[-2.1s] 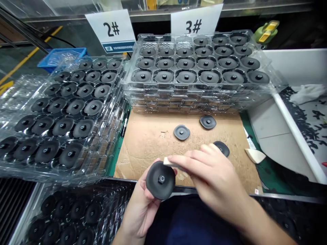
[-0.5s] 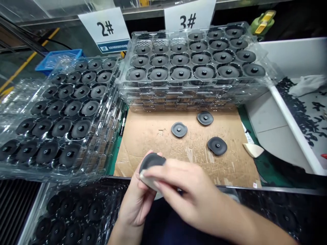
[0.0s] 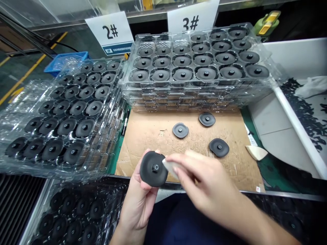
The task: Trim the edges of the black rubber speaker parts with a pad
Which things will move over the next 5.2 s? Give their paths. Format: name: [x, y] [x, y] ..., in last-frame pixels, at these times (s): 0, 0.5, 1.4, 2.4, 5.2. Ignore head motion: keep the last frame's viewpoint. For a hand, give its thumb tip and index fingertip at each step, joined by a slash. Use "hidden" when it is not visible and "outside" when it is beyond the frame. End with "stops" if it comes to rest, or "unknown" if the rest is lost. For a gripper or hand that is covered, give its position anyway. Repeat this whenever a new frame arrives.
black rubber speaker part: [154, 169] [154, 157] [149, 162] [149, 165] [171, 196]
cream wedge-shaped pad: [171, 168] [184, 155] [163, 180] [166, 160] [146, 180]
left hand: [153, 172]/[147, 152] [143, 162]/[150, 144] [150, 170]/[146, 149] [150, 178]/[142, 152] [164, 204]/[174, 174]
right hand: [175, 176]/[161, 171] [188, 154]/[181, 147] [174, 175]/[162, 165] [172, 179]/[158, 167] [162, 184]/[144, 181]

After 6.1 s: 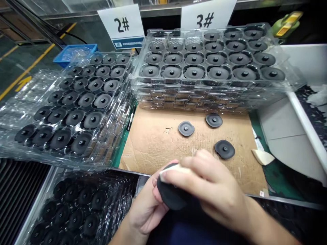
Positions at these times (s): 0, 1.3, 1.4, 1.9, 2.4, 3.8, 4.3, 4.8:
black rubber speaker part: [173, 189] [171, 189] [171, 181] [161, 167] [161, 170] [163, 174] [168, 166] [165, 172]
cream wedge-shaped pad: [171, 171] [168, 166] [165, 167] [191, 151] [148, 179] [184, 158] stops
left hand: [167, 189]/[178, 164] [174, 186]/[179, 162] [165, 180]/[173, 161] [151, 172]/[161, 153] [154, 183]/[163, 158] [147, 170]/[169, 163] [175, 179]/[142, 153] [175, 183]/[146, 144]
right hand: [192, 178]/[173, 173] [179, 177]/[163, 174] [182, 170]/[165, 169] [191, 156]/[186, 144] [167, 191]/[150, 175] [204, 177]/[191, 176] unknown

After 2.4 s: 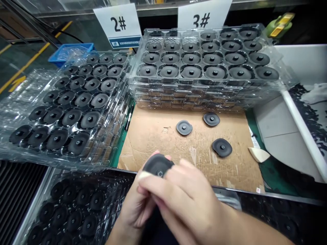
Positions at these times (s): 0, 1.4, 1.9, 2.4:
black rubber speaker part: [158, 169] [161, 172] [165, 164] [163, 171]
cream wedge-shaped pad: [146, 178] [181, 156] stops
left hand: [151, 181]/[161, 157] [145, 169]/[167, 161] [173, 178]/[140, 152] [172, 181]/[144, 143]
right hand: [165, 189]/[147, 174] [201, 174]/[188, 173] unknown

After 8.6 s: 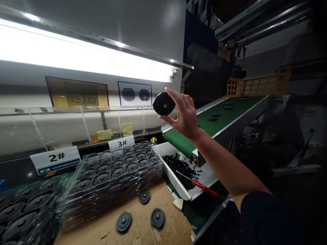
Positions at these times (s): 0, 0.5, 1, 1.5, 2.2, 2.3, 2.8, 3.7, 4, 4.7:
black rubber speaker part: [165, 104] [154, 166] outside outside outside outside outside hidden hidden outside
right hand: [163, 115]/[168, 90] [155, 175]/[152, 157] outside outside outside outside outside outside outside outside

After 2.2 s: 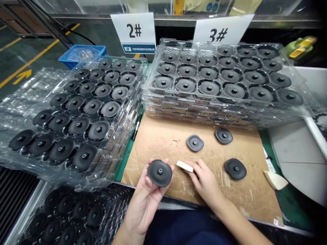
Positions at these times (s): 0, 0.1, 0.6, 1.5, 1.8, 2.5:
black rubber speaker part: [159, 173] [161, 171] [184, 183] hidden hidden [179, 196]
cream wedge-shaped pad: [185, 167] [186, 168] [196, 208] outside [190, 244] [199, 170]
left hand: [147, 174]/[154, 161] [148, 172]/[155, 160] [183, 187]/[180, 167] unknown
right hand: [189, 172]/[184, 163] [189, 174]/[183, 165] [197, 205]/[179, 196] outside [231, 244]/[203, 234] [199, 175]/[195, 166]

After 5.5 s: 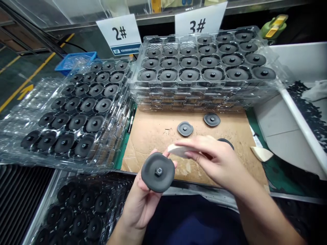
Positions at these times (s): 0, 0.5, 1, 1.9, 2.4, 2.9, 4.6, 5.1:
black rubber speaker part: [158, 172] [157, 164] [156, 168] [153, 175] [165, 178] [163, 178] [150, 198] [115, 228]
cream wedge-shaped pad: [180, 150] [178, 155] [152, 182] [155, 194] [194, 168] [154, 190] [176, 160] [176, 160]
left hand: [146, 175]/[156, 153] [144, 171]/[150, 150] unknown
right hand: [186, 156]/[171, 149] [181, 163]/[172, 146] [170, 192]/[150, 176] [161, 202]/[142, 188] [199, 181]/[185, 161] [174, 210]/[153, 196] [171, 202]/[159, 191] unknown

